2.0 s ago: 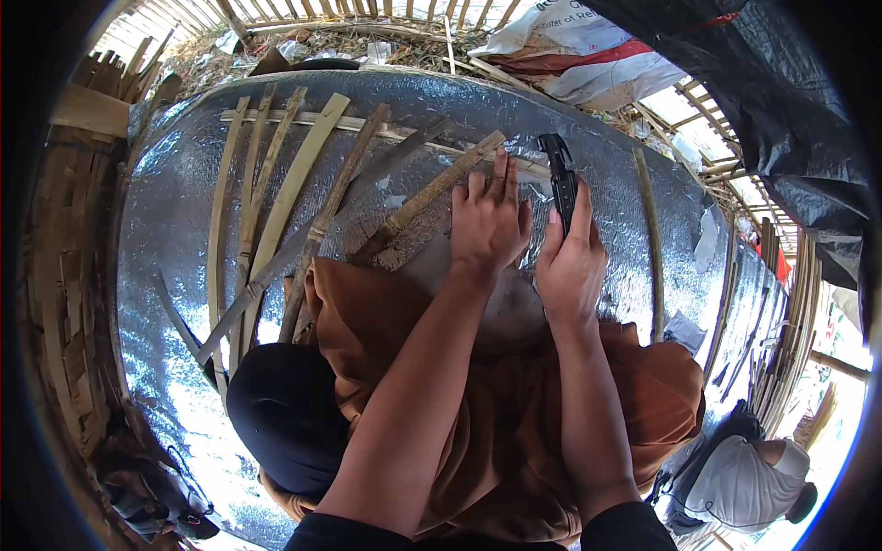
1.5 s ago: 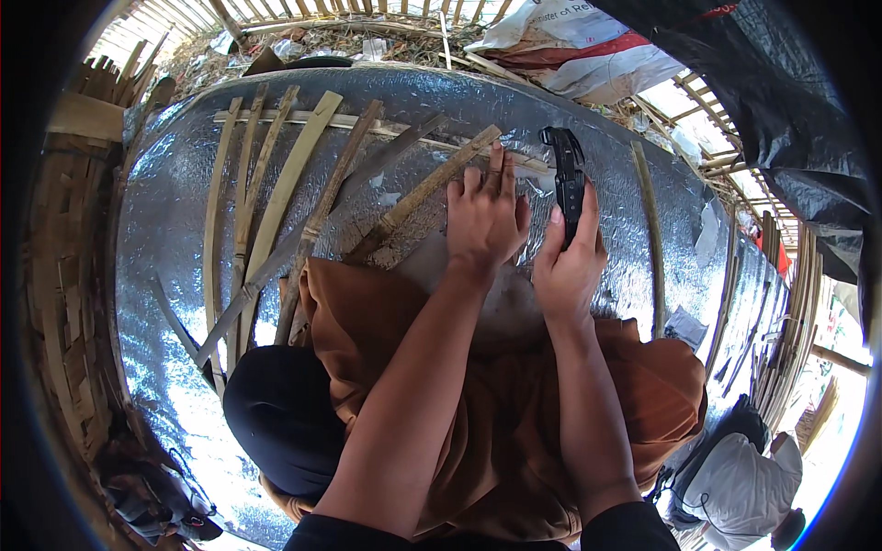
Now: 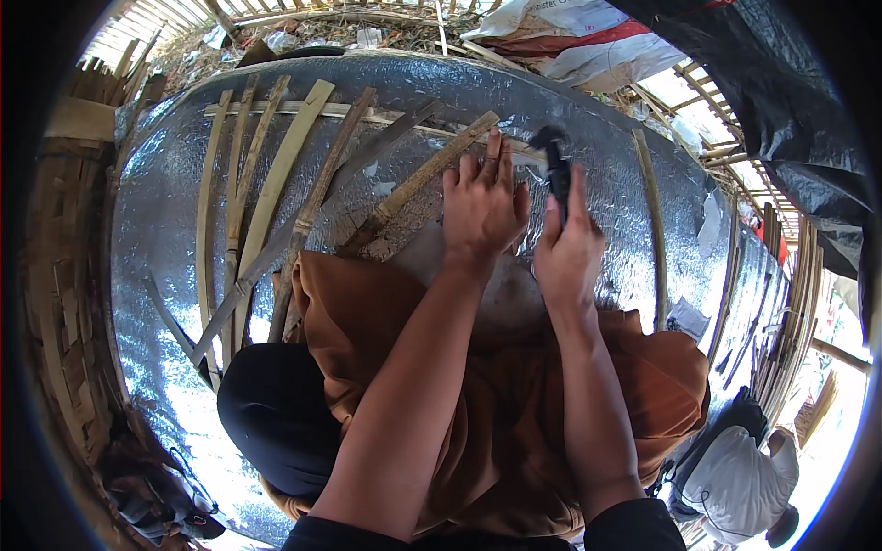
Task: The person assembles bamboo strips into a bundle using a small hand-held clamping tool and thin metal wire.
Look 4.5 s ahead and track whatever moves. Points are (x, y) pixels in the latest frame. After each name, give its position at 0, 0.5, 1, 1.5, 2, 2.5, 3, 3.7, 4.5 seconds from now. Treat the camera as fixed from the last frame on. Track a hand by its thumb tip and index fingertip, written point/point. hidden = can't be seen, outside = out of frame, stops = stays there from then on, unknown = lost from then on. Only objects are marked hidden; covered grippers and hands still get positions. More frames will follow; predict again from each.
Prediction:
small black multi-tool hammer: (557, 168) (606, 158) (561, 168) (618, 156) (557, 166) (554, 168) (564, 159) (548, 165) (554, 163)
right hand: (551, 203)/(578, 164) (597, 189)/(631, 159) (557, 196)/(579, 164) (591, 190)/(630, 155) (553, 197)/(576, 159) (553, 203)/(576, 162) (563, 190)/(588, 147) (552, 203)/(568, 162) (551, 193)/(572, 153)

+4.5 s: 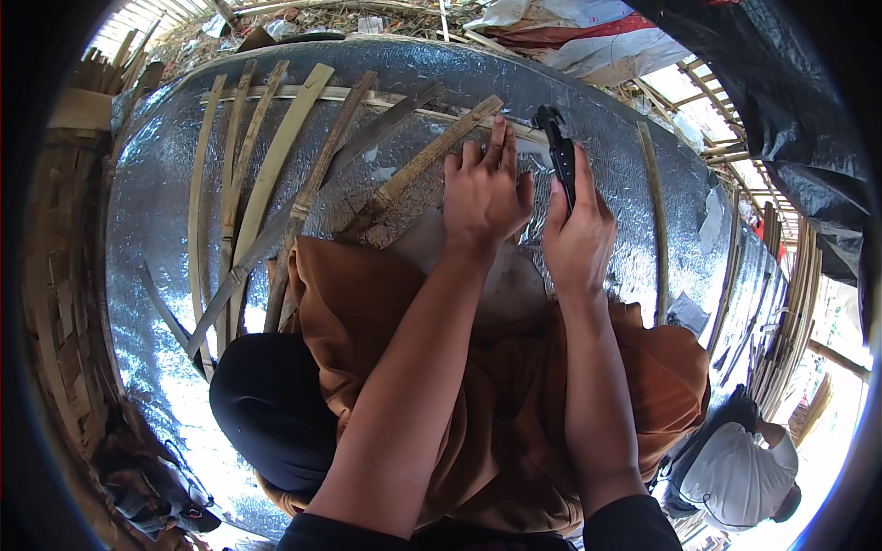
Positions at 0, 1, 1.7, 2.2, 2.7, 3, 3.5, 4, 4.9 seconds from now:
small black multi-tool hammer: (560, 152) (598, 164) (615, 219) (691, 294) (707, 301) (589, 403) (548, 274) (515, 258) (540, 178)
left hand: (523, 176)/(504, 129) (522, 176)/(507, 127) (389, 396)/(338, 361) (203, 428)/(196, 419) (185, 435)/(159, 437) (560, 407)/(550, 336) (567, 213)/(565, 240) (510, 187)/(530, 210) (672, 447)/(712, 354)
right hand: (556, 182)/(578, 142) (594, 175)/(589, 173) (619, 210)/(604, 216) (700, 284)/(692, 285) (686, 325)/(691, 299) (572, 429)/(624, 386) unknown

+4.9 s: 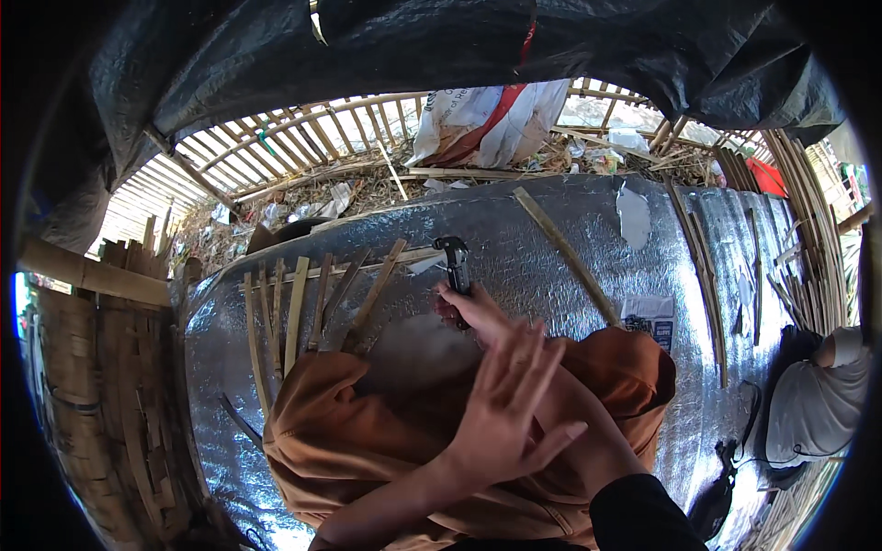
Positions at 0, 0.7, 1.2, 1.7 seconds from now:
small black multi-tool hammer: (456, 271) (494, 258) (486, 259) (483, 260)
left hand: (579, 423)/(555, 333) (431, 233)/(433, 220) (414, 244)/(420, 234) (415, 243)/(415, 241)
right hand: (438, 285)/(439, 294) (471, 259)/(469, 269) (465, 265)/(464, 272) (461, 266)/(459, 272)

